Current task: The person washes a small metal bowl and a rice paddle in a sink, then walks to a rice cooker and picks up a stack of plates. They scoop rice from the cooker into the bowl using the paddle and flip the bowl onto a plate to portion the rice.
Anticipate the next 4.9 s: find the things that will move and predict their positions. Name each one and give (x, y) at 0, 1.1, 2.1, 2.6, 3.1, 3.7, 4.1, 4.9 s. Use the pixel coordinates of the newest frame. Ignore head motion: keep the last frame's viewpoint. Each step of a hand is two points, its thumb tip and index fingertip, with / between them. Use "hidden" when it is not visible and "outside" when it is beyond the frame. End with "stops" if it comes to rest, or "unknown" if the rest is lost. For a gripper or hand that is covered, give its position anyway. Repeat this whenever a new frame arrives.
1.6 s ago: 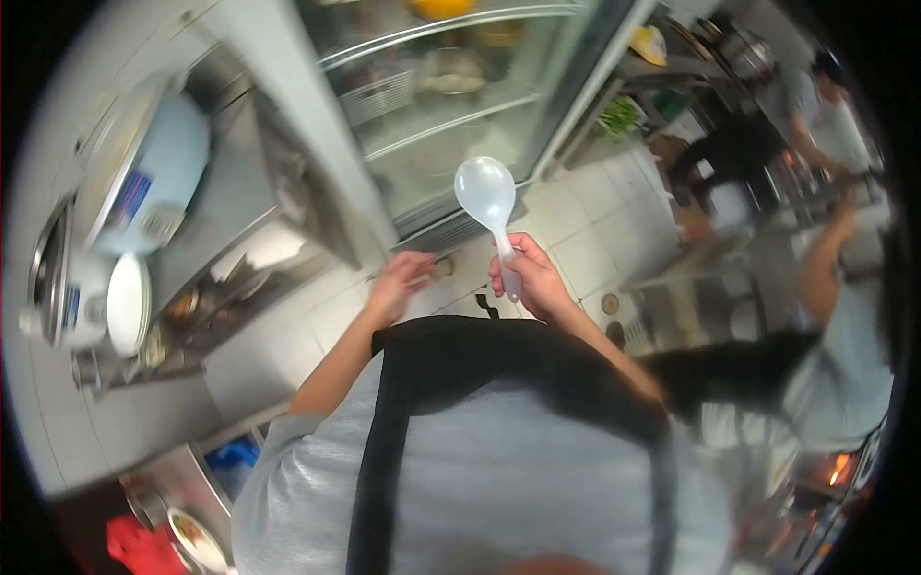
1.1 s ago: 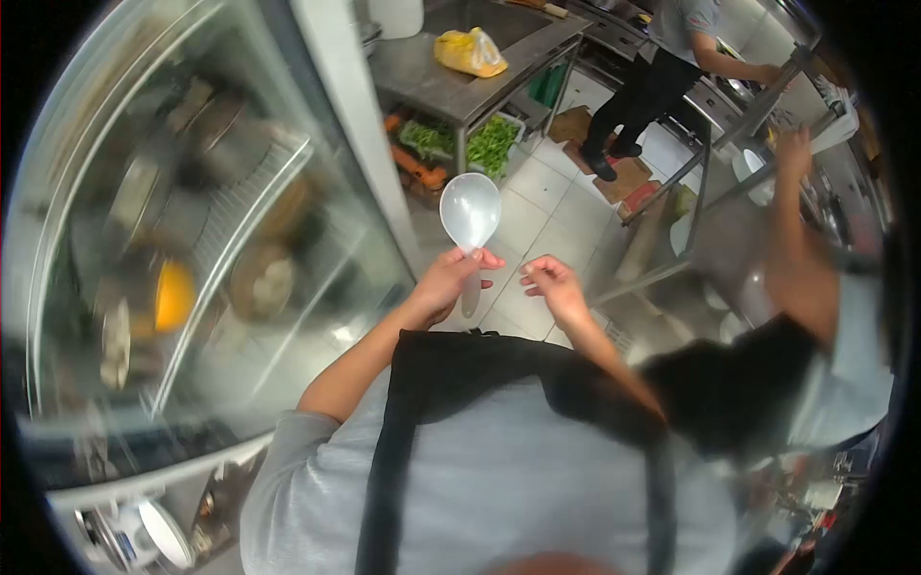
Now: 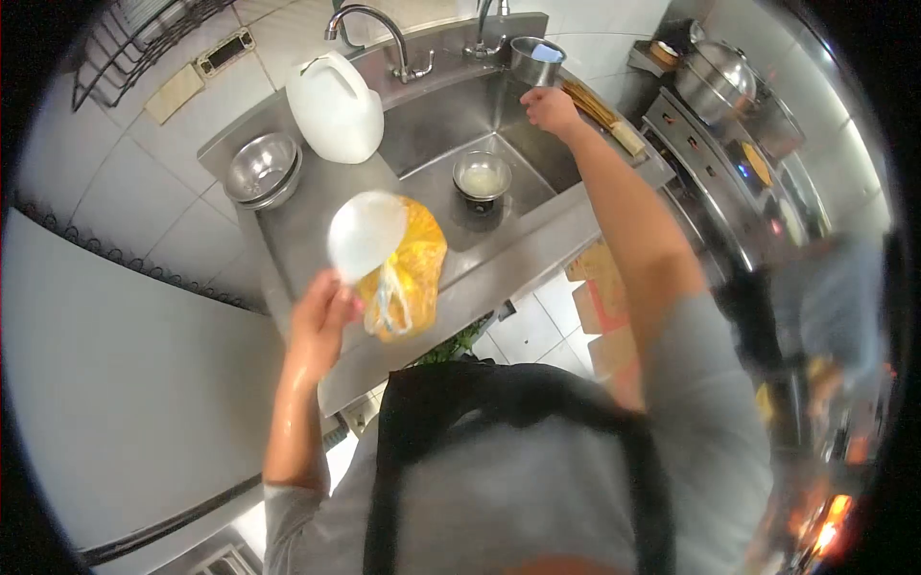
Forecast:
white plastic rice paddle: (361, 244) (508, 92) (523, 108) (539, 135) (536, 125) (526, 107) (513, 101) (490, 86)
blue sponge: (545, 53) (545, 53) (549, 51) (534, 110) (556, 114) (531, 108) (538, 47) (546, 52)
left hand: (347, 289)/(355, 276) (516, 102)/(520, 107) (530, 126)/(532, 132) (544, 157)/(536, 157) (536, 143)/(528, 148) (530, 121)/(519, 138) (517, 116)/(522, 132) (495, 90)/(511, 105)
right hand: (525, 102)/(524, 106) (482, 75)/(476, 79) (555, 51)/(545, 35) (540, 110)/(538, 101) (560, 119)/(529, 97) (518, 90)/(511, 97) (527, 47)/(533, 47) (482, 63)/(480, 73)

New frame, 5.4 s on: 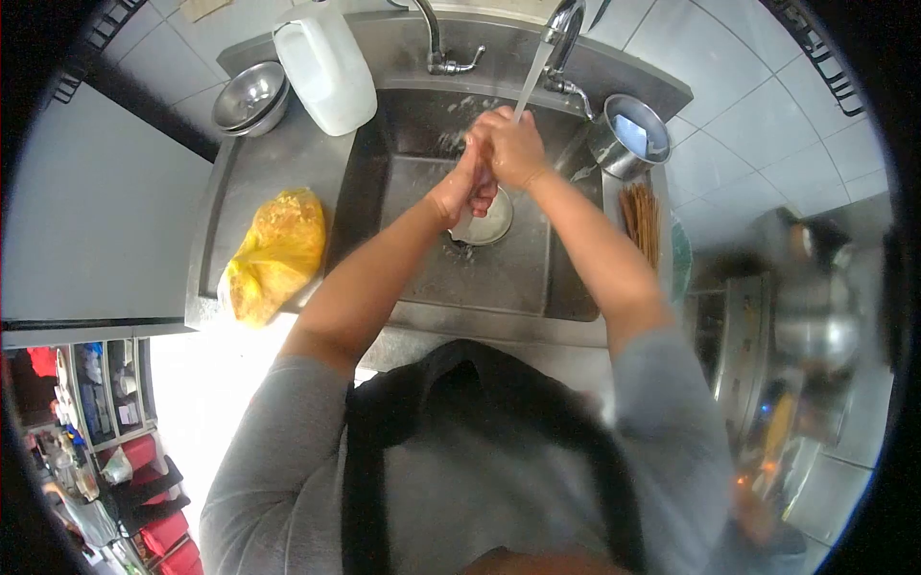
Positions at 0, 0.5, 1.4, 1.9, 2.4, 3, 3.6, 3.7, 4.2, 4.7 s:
white plastic rice paddle: (485, 151) (518, 116) (514, 148) (428, 172) (219, 286) (90, 410) (124, 401) (94, 410) hidden hidden
left hand: (469, 138)/(499, 179) (518, 145)/(512, 151) (503, 173)/(504, 170) (399, 185)/(403, 177) (356, 228)/(364, 197) (193, 482)/(182, 467) (193, 497)/(190, 491) (158, 506)/(158, 504) (178, 477)/(178, 477) (84, 376)/(81, 368)
right hand: (478, 146)/(478, 140) (511, 83)/(541, 80) (529, 111)/(534, 110) (598, 79)/(593, 77) (494, 243)/(495, 209) (106, 417)/(101, 408) (128, 396)/(131, 391) (96, 402)/(98, 397) (84, 380)/(86, 377) (76, 323)/(76, 321)

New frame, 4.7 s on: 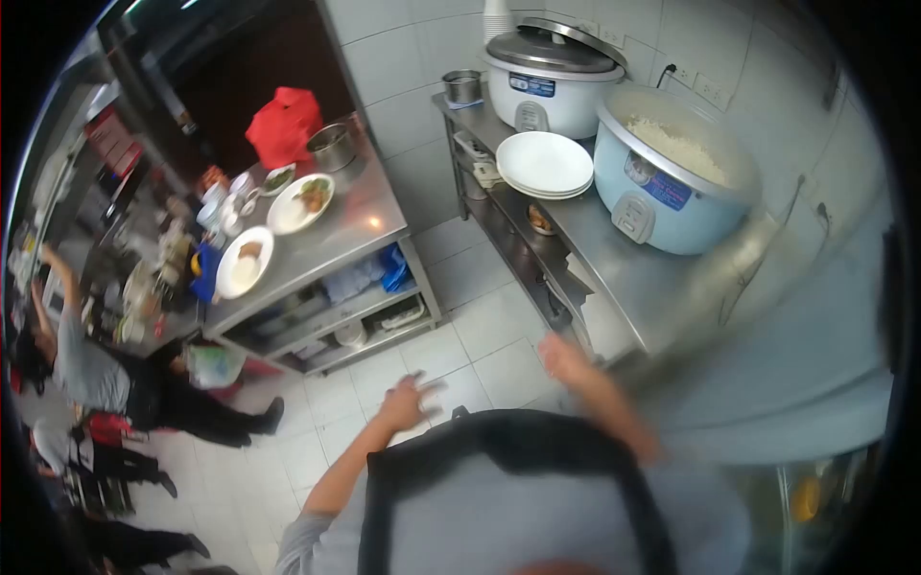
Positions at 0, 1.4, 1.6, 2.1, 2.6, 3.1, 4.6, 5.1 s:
white plastic rice paddle: hidden (563, 122) (564, 121) (563, 120) (629, 57) (677, 80) (663, 140) (699, 164)
small metal bowl: hidden (466, 84) (463, 81) (466, 60) (460, 57) (439, 67) (616, 68) (616, 71)
left hand: (436, 412)/(433, 380) (456, 75)/(458, 76) (457, 72)/(460, 71) (459, 61)/(465, 50) (454, 66)/(464, 54) (439, 74)/(440, 63) (610, 58)/(609, 48) (612, 60)/(610, 52)
right hand: (548, 342)/(546, 334) (545, 132)/(552, 134) (547, 131)/(553, 134) (547, 128)/(551, 132) (606, 78)/(620, 83) (671, 90)/(685, 92) (676, 142)/(682, 145) (704, 164)/(711, 171)

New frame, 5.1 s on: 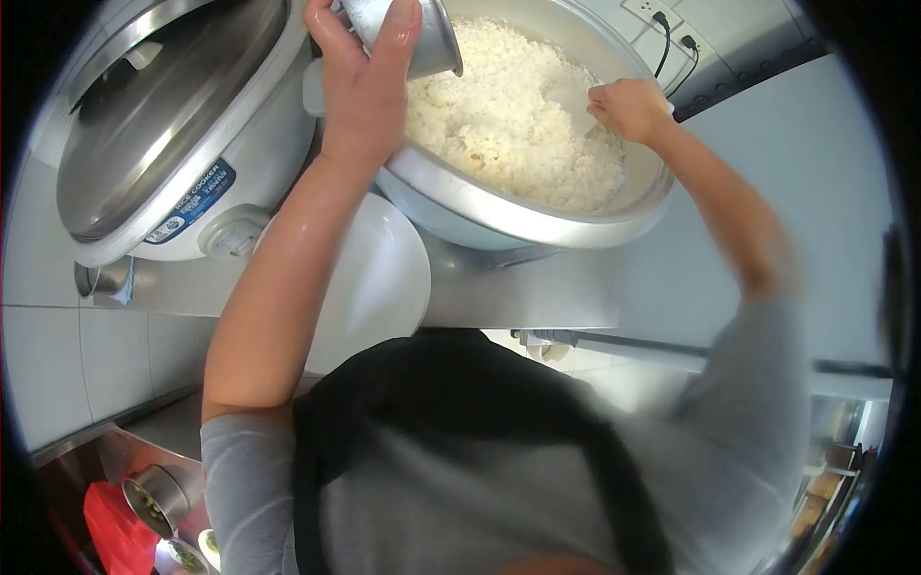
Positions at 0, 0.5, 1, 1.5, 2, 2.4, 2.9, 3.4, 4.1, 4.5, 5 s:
white plastic rice paddle: (578, 103) (521, 120) (450, 125) outside outside (494, 15) (508, 19) (570, 44) (568, 45) (573, 41) outside
small metal bowl: (407, 34) (410, 35) (389, 22) outside (422, 14) (444, 26) (487, 25) (511, 22) (539, 5) (548, 1) (479, 22)
left hand: (391, 11)/outside (397, 10)/outside (381, 3)/outside outside outside outside outside outside outside outside outside
right hand: (597, 108)/(605, 109) (544, 136)/(549, 135) (514, 144)/(514, 152) (613, 7)/(615, 9) (607, 22)/outside (532, 54)/(495, 37) (532, 58)/(510, 34) (605, 70)/(590, 58) (574, 72)/(551, 62) (572, 76)/(554, 67) (649, 63)/(622, 30)

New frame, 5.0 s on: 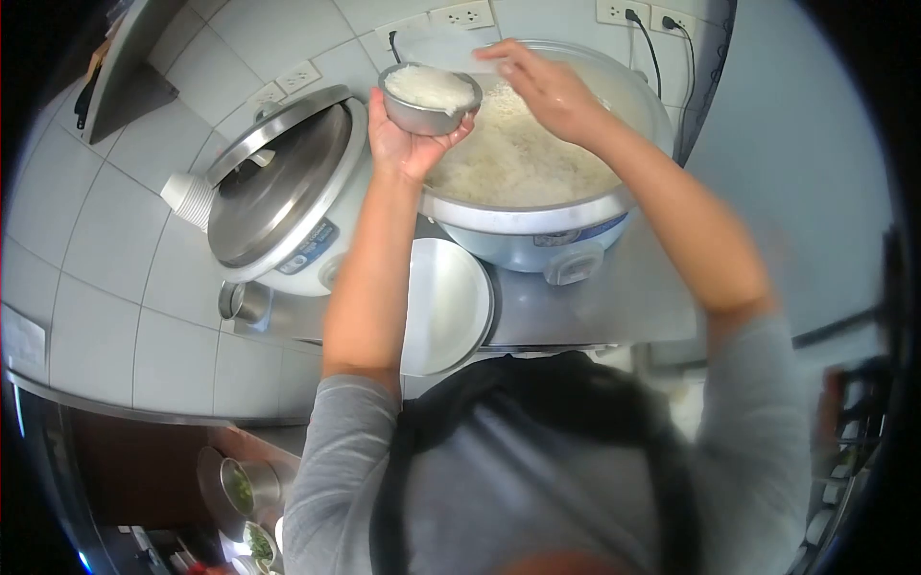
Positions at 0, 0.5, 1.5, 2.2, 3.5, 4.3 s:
white plastic rice paddle: (449, 55) (453, 75) (446, 264) (430, 358) (465, 258) (472, 273)
small metal bowl: (429, 103) (438, 104) (383, 322) (410, 318) (438, 315) (445, 317)
left hand: (380, 89)/(434, 72) (383, 91)/(437, 75) (380, 299)/(386, 286) (382, 325)/(390, 304) (434, 340)/(441, 298) (413, 299)/(406, 282)
right hand: (504, 73)/(486, 64) (508, 77)/(490, 70) (503, 274)/(481, 258) (456, 333)/(430, 328) (459, 327)/(465, 293) (466, 297)/(462, 301)

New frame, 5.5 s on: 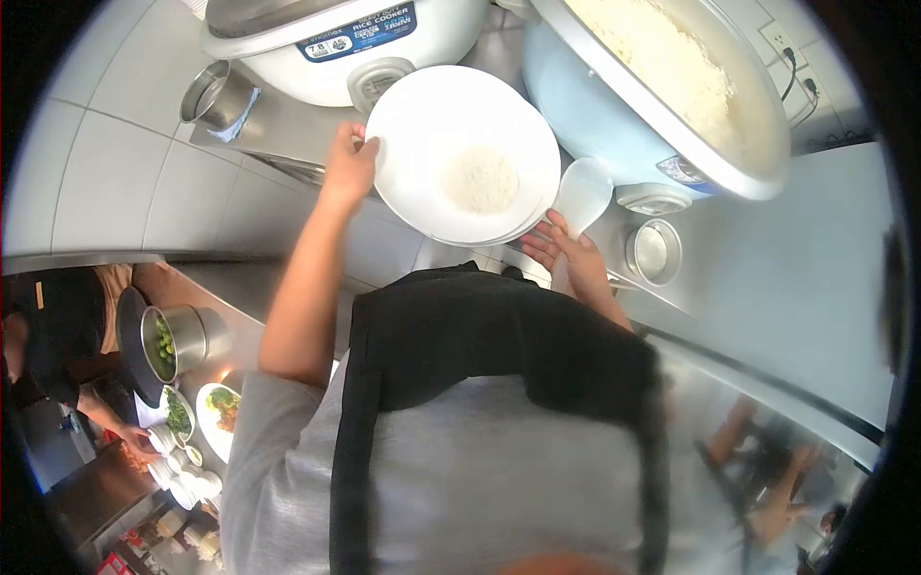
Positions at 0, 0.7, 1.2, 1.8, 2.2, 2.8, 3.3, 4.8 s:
white plastic rice paddle: (580, 204) (573, 137) (464, 144) (378, 517) outside outside outside outside
white round plate: (462, 154) (422, 164) (367, 269) (379, 505) outside outside outside outside
left hand: (377, 142)/(366, 134) (318, 151)/(316, 130) (293, 349)/(311, 312) (368, 556)/(359, 520) outside outside outside outside
right hand: (557, 225)/(546, 214) (524, 185)/(512, 175) (513, 167)/(501, 132) (402, 487)/(380, 506) outside outside outside outside

